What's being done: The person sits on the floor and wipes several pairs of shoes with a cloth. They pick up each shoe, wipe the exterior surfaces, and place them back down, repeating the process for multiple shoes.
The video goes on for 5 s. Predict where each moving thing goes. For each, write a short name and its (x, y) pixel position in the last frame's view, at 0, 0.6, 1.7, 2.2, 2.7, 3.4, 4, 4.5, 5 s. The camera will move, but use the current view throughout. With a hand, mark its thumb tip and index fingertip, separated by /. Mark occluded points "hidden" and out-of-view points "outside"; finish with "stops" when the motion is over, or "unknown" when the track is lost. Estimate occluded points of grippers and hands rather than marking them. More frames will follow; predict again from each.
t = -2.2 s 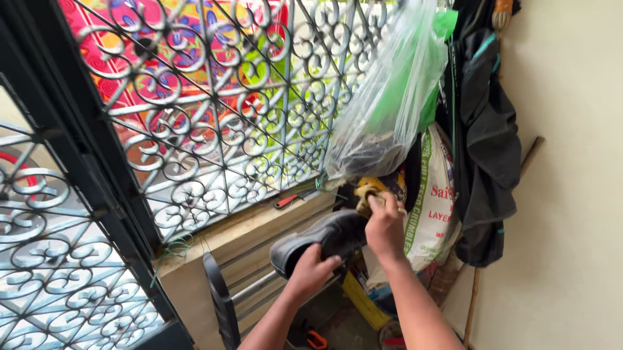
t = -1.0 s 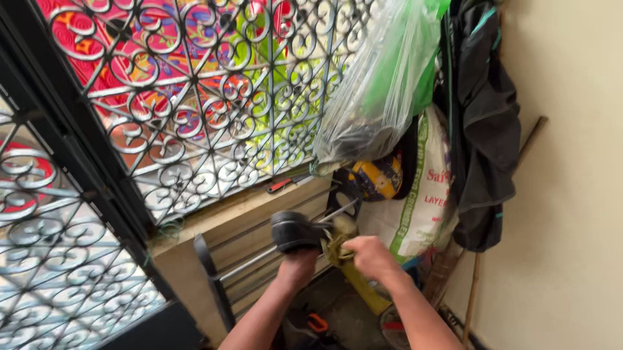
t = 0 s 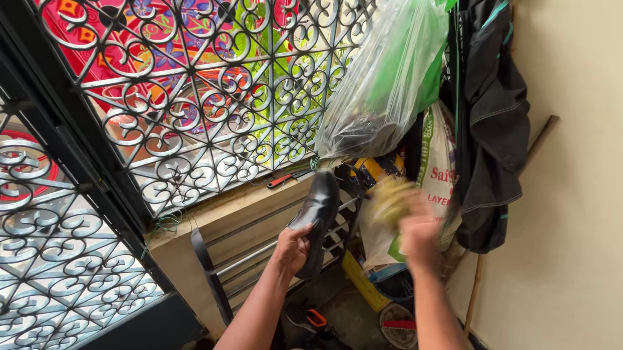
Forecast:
black leather slip-on shoe: (317, 219) (316, 211) (337, 208) (335, 220) (329, 214) (329, 223) (324, 228) (334, 244) (364, 238)
olive-yellow cloth: (391, 201) (428, 187) (349, 248) (374, 248) (375, 270) (428, 257) (354, 258) (367, 324) (356, 285)
left hand: (309, 226)/(310, 221) (304, 217)/(307, 216) (314, 196)/(330, 199) (312, 207)/(328, 204) (297, 203)/(311, 196) (299, 214)/(308, 212) (298, 216)/(307, 215) (317, 232)/(323, 233) (342, 294)/(344, 287)
right hand: (413, 223)/(397, 215) (410, 226)/(403, 208) (350, 254)/(347, 243) (383, 242)/(387, 224) (383, 262)/(380, 244) (421, 259)/(424, 254) (383, 270)/(369, 260) (379, 304)/(368, 297) (389, 280)/(385, 280)

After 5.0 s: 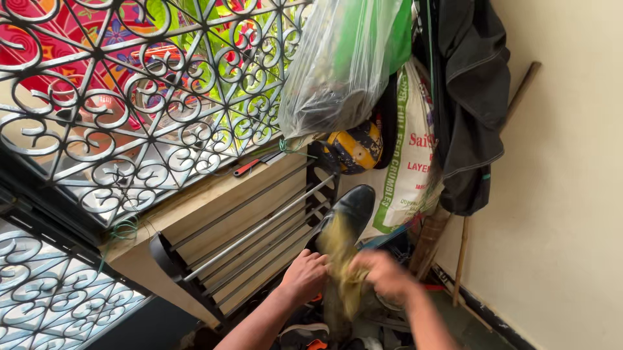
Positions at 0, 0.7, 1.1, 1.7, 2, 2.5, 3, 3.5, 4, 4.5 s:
black leather slip-on shoe: (346, 219) (348, 223) (319, 242) (305, 252) (302, 240) (307, 247) (261, 242) (254, 235) (250, 244) (250, 244)
olive-yellow cloth: (343, 267) (339, 264) (363, 237) (296, 237) (337, 231) (328, 259) (332, 309) (334, 299) (329, 289) (338, 278)
left hand: (328, 279)/(329, 271) (330, 244)/(335, 241) (318, 240)/(310, 252) (333, 271)/(334, 261) (331, 262)/(327, 248) (306, 250)/(304, 251) (265, 237)/(255, 236) (262, 234)/(257, 235) (270, 238)/(275, 237) (329, 264)/(330, 253)
right hand: (375, 258)/(372, 259) (339, 265)/(339, 256) (366, 251)/(359, 238) (331, 242)/(311, 229) (344, 250)/(338, 234) (354, 263)/(347, 258) (345, 299)/(331, 292) (347, 295)/(333, 285) (336, 282)/(330, 275) (343, 264)/(338, 258)

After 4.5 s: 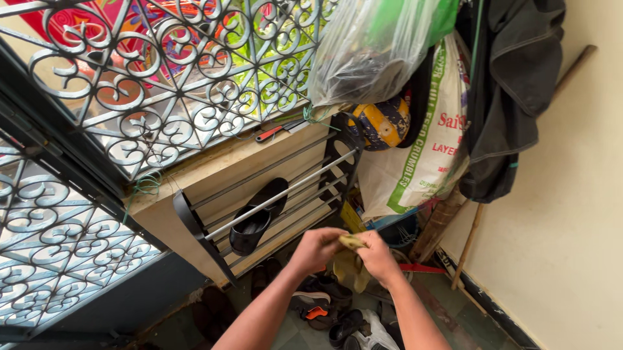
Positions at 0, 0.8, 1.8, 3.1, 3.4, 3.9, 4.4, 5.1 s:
olive-yellow cloth: (350, 259) (353, 224) (337, 244) (325, 252) (321, 257) (326, 277) (368, 302) outside
left hand: (345, 244)/(346, 233) (295, 213)/(293, 210) (340, 218)/(338, 217) (324, 252)/(325, 242) (322, 253)/(320, 243) (322, 267)/(320, 258) (368, 299)/(370, 294) (389, 336)/(387, 335)
right hand: (356, 245)/(351, 239) (414, 215)/(406, 203) (344, 231)/(340, 230) (328, 250)/(326, 250) (322, 250)/(321, 251) (322, 269)/(326, 255) (361, 313)/(379, 296) outside

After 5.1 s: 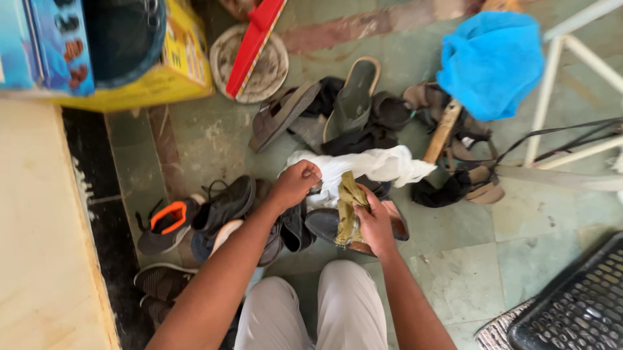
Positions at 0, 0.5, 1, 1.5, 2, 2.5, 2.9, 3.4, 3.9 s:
olive-yellow cloth: (349, 206) (315, 211) (297, 213) (291, 214) (281, 215) (273, 216) stops
black lace-up shoe: (226, 203) (226, 203) (238, 203) (224, 200) (174, 173) stops
grey sneaker with orange lining: (168, 225) (168, 225) (168, 225) (168, 225) (168, 225) (157, 205) (154, 184) (148, 199) (148, 199)
grey sneaker with orange lining: (234, 241) (234, 241) (234, 241) (234, 241) (234, 241) (234, 241) (234, 241) (231, 249) (130, 245)
left hand: (317, 174)/(316, 174) (241, 178)/(239, 175) (225, 200)/(224, 195) (210, 198)/(217, 186) (178, 192)/(174, 197) (168, 202)/(157, 198) (160, 229)/(167, 216) (220, 249)/(216, 222) (122, 240)/(101, 217)
right hand: (353, 205)/(354, 186) (319, 207)/(317, 193) (299, 208)/(296, 194) (294, 209)/(292, 195) (282, 210)/(279, 195) (274, 210)/(271, 197) (271, 211)/(268, 197) stops

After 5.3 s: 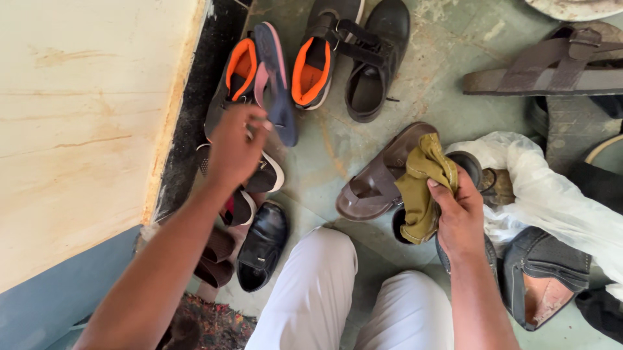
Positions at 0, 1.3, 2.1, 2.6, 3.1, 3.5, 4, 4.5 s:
olive-yellow cloth: (424, 187) (449, 215) (453, 266) (445, 267) (471, 322) outside outside outside
left hand: (271, 127)/(266, 117) (404, 156)/(404, 140) (465, 232)/(456, 227) (455, 232)/(443, 235) (477, 304)/(460, 293) outside outside/(376, 321) (303, 317)/(309, 298)
right hand: (435, 182)/(437, 161) (464, 210)/(468, 186) (480, 258)/(471, 237) (467, 265)/(460, 262) (472, 330)/(520, 304) outside outside/(511, 344) outside

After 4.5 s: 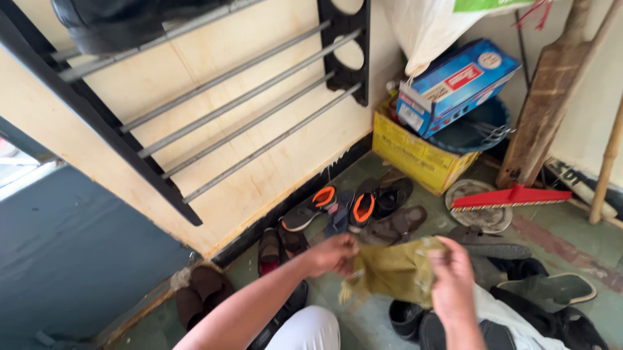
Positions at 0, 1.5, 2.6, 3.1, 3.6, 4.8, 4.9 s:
olive-yellow cloth: (392, 271) (381, 292) outside outside (453, 341) (409, 295) (402, 276)
black stitched loafer: outside outside outside (425, 348) (446, 317) (420, 228) (421, 220)
left hand: (358, 252)/(360, 251) (357, 280)/(357, 268) (434, 328)/(442, 324) (423, 309)/(425, 307) (436, 302)/(432, 285) (399, 221)/(424, 231) (394, 218)/(420, 228)
right hand: (432, 254)/(437, 240) (383, 284)/(385, 274) outside/(462, 342) outside (462, 326)/(457, 319) (426, 241)/(420, 239) (429, 238)/(422, 237)

